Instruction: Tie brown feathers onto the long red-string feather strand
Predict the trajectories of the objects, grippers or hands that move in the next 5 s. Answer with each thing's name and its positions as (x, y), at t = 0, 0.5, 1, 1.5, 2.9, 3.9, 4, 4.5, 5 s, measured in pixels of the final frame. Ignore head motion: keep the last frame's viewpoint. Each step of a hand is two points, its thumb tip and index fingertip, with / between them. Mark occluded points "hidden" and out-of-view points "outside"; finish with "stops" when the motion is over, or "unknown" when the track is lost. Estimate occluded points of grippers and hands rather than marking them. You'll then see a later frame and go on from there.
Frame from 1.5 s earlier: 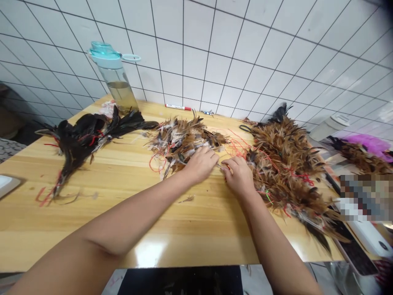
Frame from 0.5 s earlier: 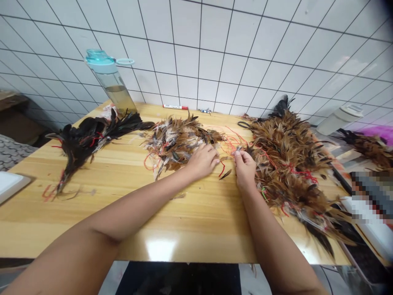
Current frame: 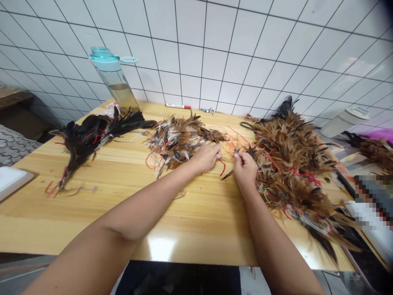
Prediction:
small bunch of brown feathers: (236, 152) (229, 156) (231, 155) (240, 151) (234, 153) (242, 150) (241, 149) (241, 149) (233, 152)
single dark brown feather: (227, 175) (227, 175) (227, 175) (227, 175) (227, 175) (227, 175) (227, 175) (231, 170) (227, 148)
left hand: (220, 155)/(220, 157) (224, 153)/(222, 153) (222, 150)/(223, 152) (220, 162)/(223, 161) (225, 152)/(225, 155) (224, 174)/(221, 174) (222, 181)/(218, 178) (221, 169)/(223, 171) (227, 154)/(226, 154)
right hand: (236, 155)/(233, 157) (229, 159)/(226, 160) (228, 157)/(228, 160) (238, 152)/(234, 156) (231, 156)/(232, 162) (238, 152)/(238, 156) (238, 153)/(237, 156) (237, 153)/(236, 156) (231, 155)/(230, 159)

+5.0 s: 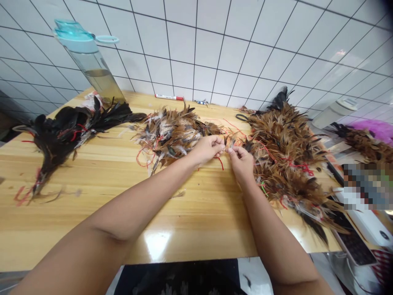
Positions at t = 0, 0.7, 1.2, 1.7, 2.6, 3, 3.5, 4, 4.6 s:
left hand: (225, 147)/(223, 147) (223, 150)/(225, 152) (226, 147)/(222, 151) (226, 148)/(221, 150) (206, 140)/(209, 139) (210, 137)/(211, 137) (223, 145)/(220, 145) (223, 144)/(223, 143) (209, 143)/(211, 145)

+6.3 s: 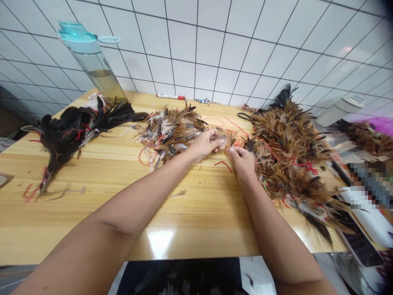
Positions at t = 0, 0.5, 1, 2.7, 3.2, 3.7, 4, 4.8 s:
small bunch of brown feathers: (231, 143) (229, 142) hidden hidden (222, 149) (226, 145) (229, 142) (230, 140)
large tuft of brown feathers: (218, 134) (218, 134) (217, 138) (264, 138) (300, 191) (286, 191) stops
left hand: (226, 142)/(222, 140) (227, 147)/(224, 146) (209, 137)/(215, 131) (263, 152)/(259, 141) (293, 197)/(294, 199) (235, 140)/(241, 138) (202, 137)/(204, 139) (207, 143)/(208, 144)

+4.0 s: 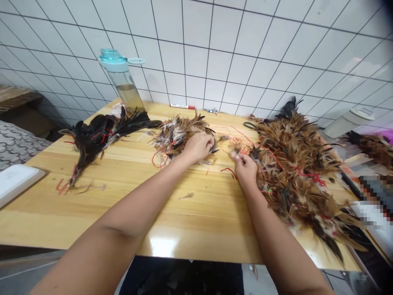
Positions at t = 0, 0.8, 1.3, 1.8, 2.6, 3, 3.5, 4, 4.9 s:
small bunch of brown feathers: (235, 150) (235, 148) (235, 149) (216, 158) (236, 149) (229, 153) (237, 150) (238, 148) (235, 149)
left hand: (209, 144)/(212, 146) (214, 150)/(215, 150) (219, 155)/(218, 156) (217, 149)/(221, 148) (224, 155)/(224, 157) (224, 156)/(224, 157) (216, 144)/(219, 142) (220, 152)/(217, 149) (221, 151)/(221, 153)
right hand: (236, 156)/(234, 159) (237, 156)/(234, 158) (235, 156)/(232, 159) (221, 163)/(218, 166) (236, 156)/(233, 158) (230, 159)/(227, 162) (235, 156)/(233, 160) (237, 154)/(234, 157) (234, 156)/(232, 160)

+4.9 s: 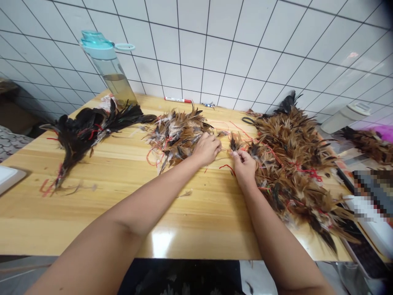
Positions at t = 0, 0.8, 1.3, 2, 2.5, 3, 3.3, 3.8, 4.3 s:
left hand: (220, 148)/(219, 149) (228, 151)/(225, 152) (231, 152)/(227, 152) (210, 141)/(212, 141) (216, 150)/(216, 151) (226, 154)/(223, 153) (225, 150)/(225, 148) (202, 162)/(203, 162) (213, 142)/(215, 143)

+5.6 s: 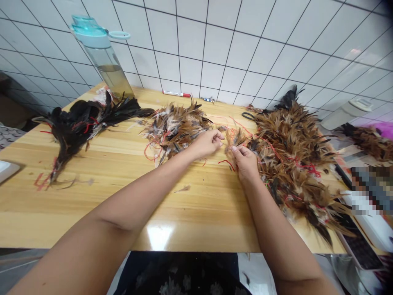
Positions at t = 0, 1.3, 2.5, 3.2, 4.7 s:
small bunch of brown feathers: (234, 140) (235, 141) (229, 145) (227, 146) (237, 140)
left hand: (221, 145)/(224, 140) (226, 145)/(227, 142) (229, 151)/(227, 151) (229, 151)/(227, 150) (217, 151)/(218, 153)
right hand: (231, 146)/(231, 152) (230, 148)/(231, 153) (229, 151)/(229, 158) (225, 153)/(225, 158) (234, 149)/(234, 155)

